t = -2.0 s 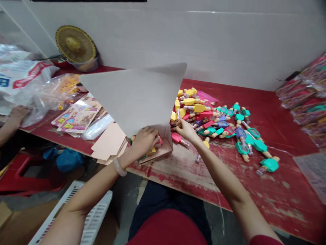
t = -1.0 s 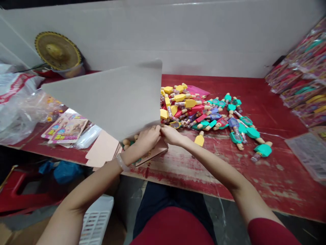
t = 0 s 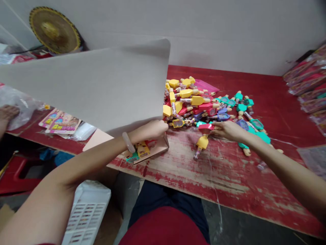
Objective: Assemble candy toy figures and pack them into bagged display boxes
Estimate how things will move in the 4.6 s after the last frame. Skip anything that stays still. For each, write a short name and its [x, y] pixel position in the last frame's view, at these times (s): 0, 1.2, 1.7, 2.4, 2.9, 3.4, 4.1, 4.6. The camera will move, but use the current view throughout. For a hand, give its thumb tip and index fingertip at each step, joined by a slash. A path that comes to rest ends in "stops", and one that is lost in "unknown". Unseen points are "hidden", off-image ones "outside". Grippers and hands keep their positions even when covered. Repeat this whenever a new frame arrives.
printed cardboard display box: [127, 116] [130, 117] [127, 117] [135, 117] [130, 115] [129, 115] [135, 112] [135, 112]
red candy toy figure: [206, 128] [159, 134] [160, 136] [165, 136] [163, 136] [163, 136] [165, 134] [163, 130]
purple candy toy figure: hidden hidden [199, 117] [163, 149] [155, 149] [153, 147] stops
pinkish-red candy toy figure: hidden hidden hidden hidden hidden [228, 123] [169, 146] [160, 139]
left hand: [163, 131]/[162, 136] [151, 135]/[159, 128] unknown
right hand: [211, 130]/[210, 127] [164, 136]/[161, 129] [195, 112]/[195, 116] [155, 152]/[159, 147] [156, 153]/[161, 145] [227, 119]/[225, 125] [184, 150]/[173, 151] [169, 140]/[167, 145]

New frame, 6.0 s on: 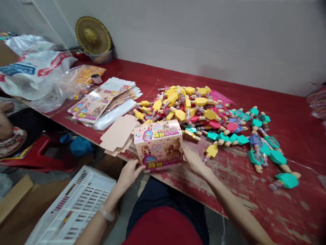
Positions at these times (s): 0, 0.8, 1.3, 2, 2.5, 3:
printed cardboard display box: [159, 145] [157, 135] [154, 134] [197, 148] [192, 147] [192, 147]
left hand: [144, 165]/[140, 165] [142, 150]/[141, 148] [129, 130]/[127, 125] [130, 133]/[132, 134] [101, 117]/[100, 118] [111, 78]/[107, 89]
right hand: [183, 157]/[181, 154] [185, 136]/[184, 131] [152, 124]/[157, 116] [153, 151]/[153, 137] [149, 153]/[147, 142] [140, 134]/[141, 115]

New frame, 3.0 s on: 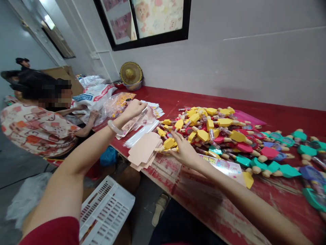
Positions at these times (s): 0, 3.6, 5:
printed cardboard display box: [222, 170] [207, 229] [205, 173]
clear plastic bag: [139, 122] [204, 236] [204, 189]
left hand: [149, 104]/[145, 112] [175, 162]/[174, 164] [170, 203]/[171, 224]
right hand: [167, 150]/[169, 133] [241, 173]/[237, 181] [172, 219]/[172, 223]

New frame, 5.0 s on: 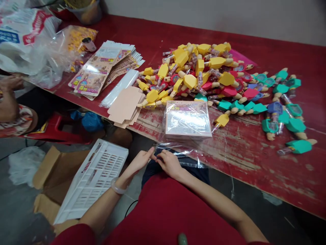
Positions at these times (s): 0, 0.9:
left hand: [155, 148]/[158, 161] [150, 142]/[148, 141]
right hand: [158, 158]/[158, 160] [239, 219]/[235, 211]

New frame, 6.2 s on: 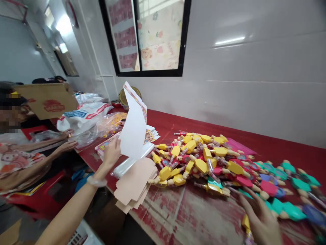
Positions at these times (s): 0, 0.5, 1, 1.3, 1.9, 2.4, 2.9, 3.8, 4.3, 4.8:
printed cardboard display box: [133, 124] [239, 127] [286, 138] [308, 211] [315, 224] [310, 229] [310, 233] [300, 222] [267, 210] [224, 188]
left hand: [119, 139]/[121, 138] [137, 174]/[142, 167] [226, 165]/[226, 142] [245, 203]/[267, 208] outside [239, 195]/[235, 174] [244, 204]/[228, 173] [245, 195]/[223, 162] [252, 216]/[240, 197] outside
right hand: [239, 191]/[239, 184] [307, 111]/[257, 124] outside outside outside outside outside outside [298, 242]/[311, 232] outside

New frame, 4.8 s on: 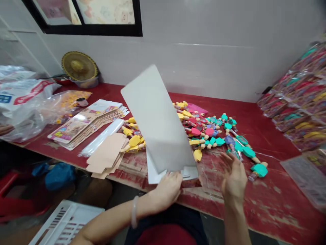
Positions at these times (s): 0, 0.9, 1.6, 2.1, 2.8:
printed cardboard display box: [160, 133] [177, 140] [171, 120] stops
pink cardboard insert: [107, 152] [107, 152] [150, 154] [167, 162] [169, 153]
left hand: [182, 193]/[187, 183] [113, 161]/[110, 159] [144, 195]/[144, 182] [165, 169]/[160, 164] [159, 170]/[153, 158]
right hand: [236, 160]/[227, 153] [172, 174]/[170, 170] [162, 179]/[159, 173] [182, 167]/[177, 168] [189, 161]/[196, 154]

